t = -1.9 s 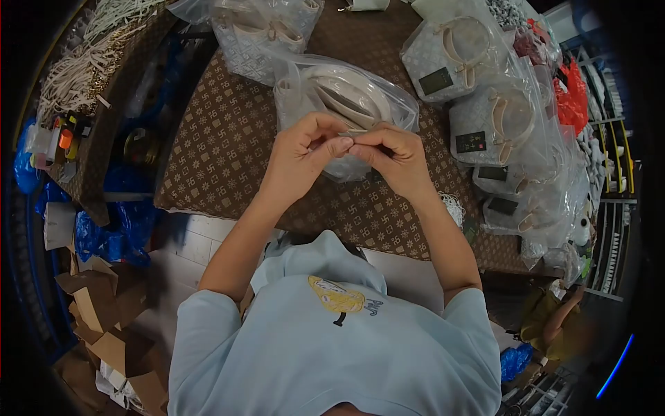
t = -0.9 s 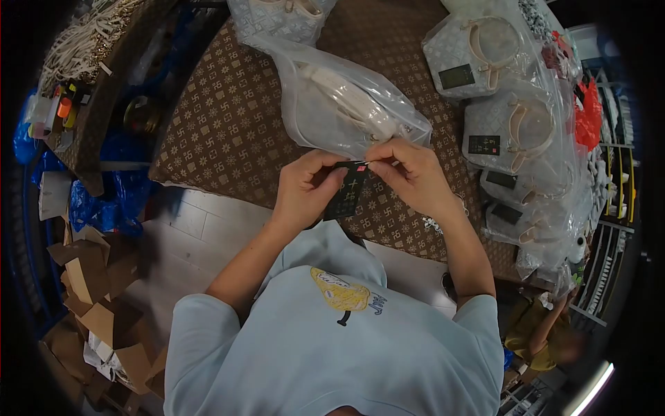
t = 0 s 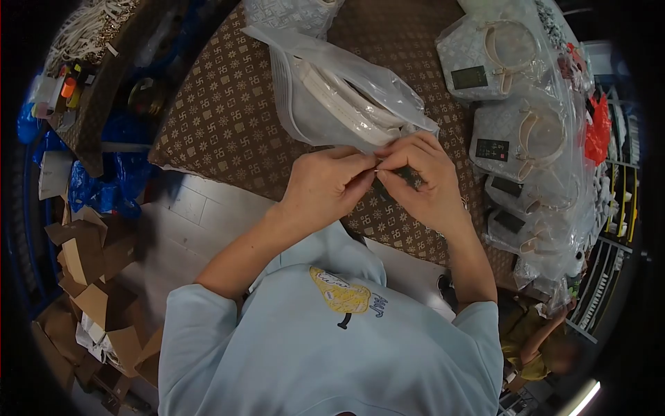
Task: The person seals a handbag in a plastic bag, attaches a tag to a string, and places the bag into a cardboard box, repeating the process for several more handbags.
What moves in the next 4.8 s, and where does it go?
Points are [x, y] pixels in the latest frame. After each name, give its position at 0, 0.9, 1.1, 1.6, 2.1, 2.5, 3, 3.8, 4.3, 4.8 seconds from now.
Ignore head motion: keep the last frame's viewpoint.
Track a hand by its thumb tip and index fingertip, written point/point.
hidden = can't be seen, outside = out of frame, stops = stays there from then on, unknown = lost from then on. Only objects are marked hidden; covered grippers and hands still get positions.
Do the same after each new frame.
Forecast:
white handbag in clear plastic bag: [348, 102] [347, 101] [347, 101] [346, 102] [358, 94] [364, 92] [406, 100] [408, 118] [430, 134] [421, 134]
dark green hang tag: hidden [373, 177] [376, 168] [383, 146] [390, 125] [369, 131] hidden hidden hidden hidden
left hand: [373, 172]/[374, 160] [368, 163]/[375, 161] [369, 165]/[376, 161] [372, 167]/[378, 169] [302, 151]/[306, 135] [309, 176]/[326, 164] [344, 136]/[362, 125] [269, 14]/[274, 2] [259, 37]/[262, 23] [491, 160]/[498, 147]
right hand: [388, 173]/[389, 166] [390, 172]/[394, 165] [388, 172]/[393, 165] [385, 179]/[387, 161] [414, 133]/[420, 125] [414, 149]/[420, 126] [473, 165]/[487, 116] [474, 186]/[488, 169] [500, 164]/[500, 161] [496, 164]/[502, 162]

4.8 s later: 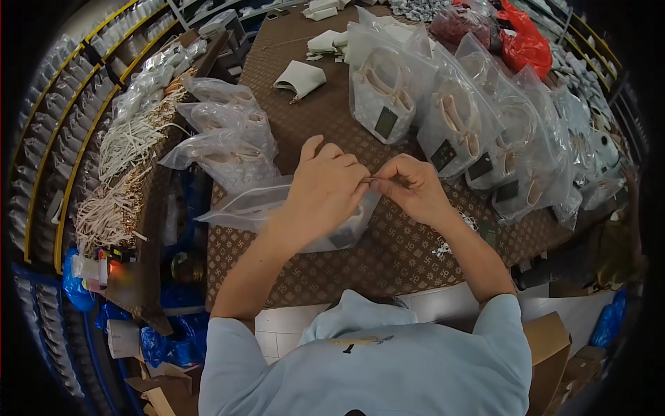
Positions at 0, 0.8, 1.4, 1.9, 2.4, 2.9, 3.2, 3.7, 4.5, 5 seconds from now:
white handbag in clear plastic bag: [306, 216] [300, 223] [308, 221] [378, 173] [432, 138] [404, 137] [404, 137] [436, 126] [465, 124] [469, 114]
white handbag in clear plastic bag: [233, 161] [233, 161] [233, 161] [233, 161] [233, 161] [252, 188] [290, 216] [305, 226] [308, 222] [295, 230]
dark green hang tag: hidden hidden hidden hidden [428, 170] [408, 169] [408, 169] [439, 153] [476, 141] [473, 139]
left hand: [363, 192]/[360, 181] [300, 204]/[293, 200] [191, 223]/[187, 209] [283, 222]/[270, 208] [219, 155]/[190, 138] [243, 161]/[245, 148] [258, 208]/[263, 191] [268, 237]/[269, 213] [266, 191]/[265, 178] [272, 208]/[266, 202]
right hand: [375, 188]/[380, 183] [383, 187]/[388, 184] [388, 229]/[397, 156] [416, 175]/[418, 170] [447, 160]/[462, 150] [317, 202]/[335, 150] [359, 205]/[362, 172] [412, 171]/[406, 153] [446, 163]/[447, 147] [313, 211]/[310, 192]

